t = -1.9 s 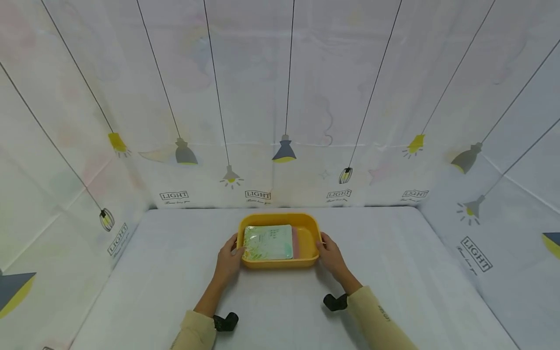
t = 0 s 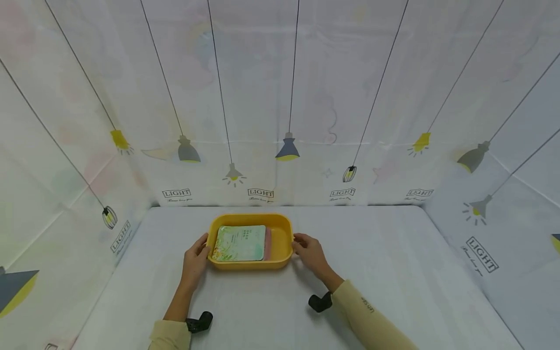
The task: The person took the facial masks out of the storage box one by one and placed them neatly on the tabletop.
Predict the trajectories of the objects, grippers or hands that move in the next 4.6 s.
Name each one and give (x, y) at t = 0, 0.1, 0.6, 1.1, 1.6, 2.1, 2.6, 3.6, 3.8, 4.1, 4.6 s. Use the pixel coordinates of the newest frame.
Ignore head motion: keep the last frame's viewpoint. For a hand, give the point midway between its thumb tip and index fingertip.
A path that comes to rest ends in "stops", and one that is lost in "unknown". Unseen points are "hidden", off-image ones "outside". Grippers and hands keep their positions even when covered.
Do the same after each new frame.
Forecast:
green facial mask packet: (240, 243) (240, 243) (240, 243) (240, 243) (240, 243) (238, 243) (237, 242) (286, 216) (299, 216) (313, 216) (316, 227)
right hand: (299, 236) (300, 234) (295, 219) (277, 224) (272, 231) (267, 233) (260, 235) (310, 211) (324, 212) (336, 213) (340, 221)

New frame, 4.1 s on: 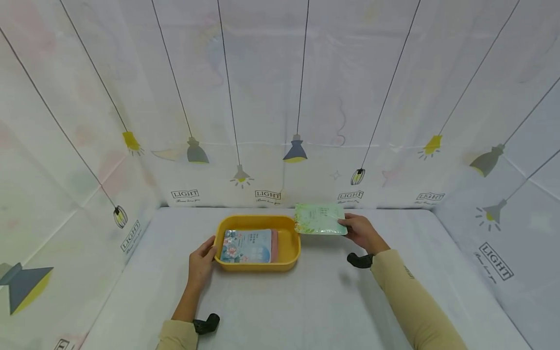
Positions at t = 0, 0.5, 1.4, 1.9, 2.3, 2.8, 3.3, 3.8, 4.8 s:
green facial mask packet: (320, 219) (324, 229) (320, 238) stops
right hand: (344, 216) (348, 224) (345, 223) (322, 215) (302, 216) (283, 226) (276, 238) (271, 241) (273, 234)

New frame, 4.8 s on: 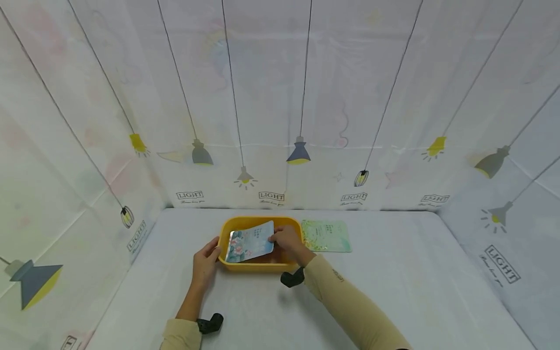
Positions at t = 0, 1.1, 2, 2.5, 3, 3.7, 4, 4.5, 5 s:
blue floral facial mask packet: (250, 242) (281, 225) (322, 222) (339, 226) (355, 228) (365, 232) (367, 233) (366, 234) (360, 239)
right hand: (276, 234) (308, 218) (350, 216) (367, 221) (385, 225) (398, 230) (401, 234) stops

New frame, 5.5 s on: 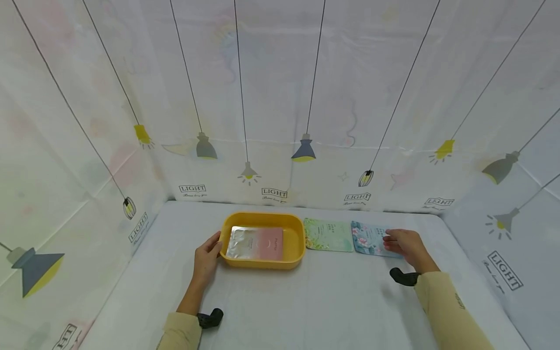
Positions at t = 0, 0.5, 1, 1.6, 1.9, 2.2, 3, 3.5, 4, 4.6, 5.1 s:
right hand: (393, 230) (376, 223) (361, 216) (343, 211) (331, 209) (316, 210) (287, 228) (285, 237) (283, 237) (280, 236) (284, 230)

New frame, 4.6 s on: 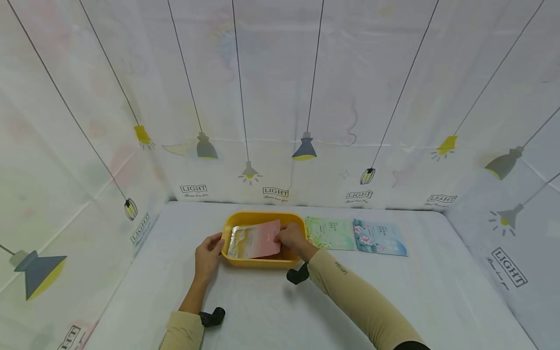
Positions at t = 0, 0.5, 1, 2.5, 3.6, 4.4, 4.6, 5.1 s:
pink and silver facial mask packet: (255, 240) (260, 237) (267, 229) (306, 228) (342, 247) (335, 267) (334, 270) (332, 272)
right hand: (281, 235) (285, 229) (293, 221) (334, 222) (369, 239) (361, 259) (364, 265) (368, 268)

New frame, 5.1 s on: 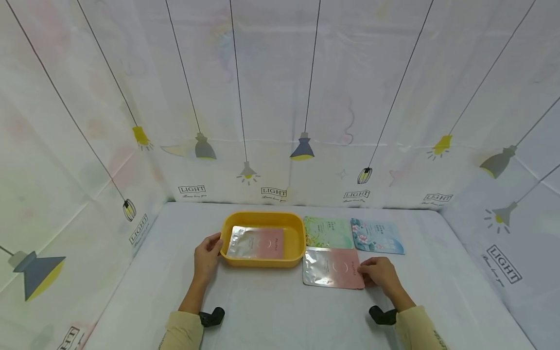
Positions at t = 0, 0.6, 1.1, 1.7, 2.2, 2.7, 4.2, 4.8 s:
right hand: (366, 267) (359, 253) (341, 235) (322, 222) (304, 221) (287, 229) (281, 237) (283, 231)

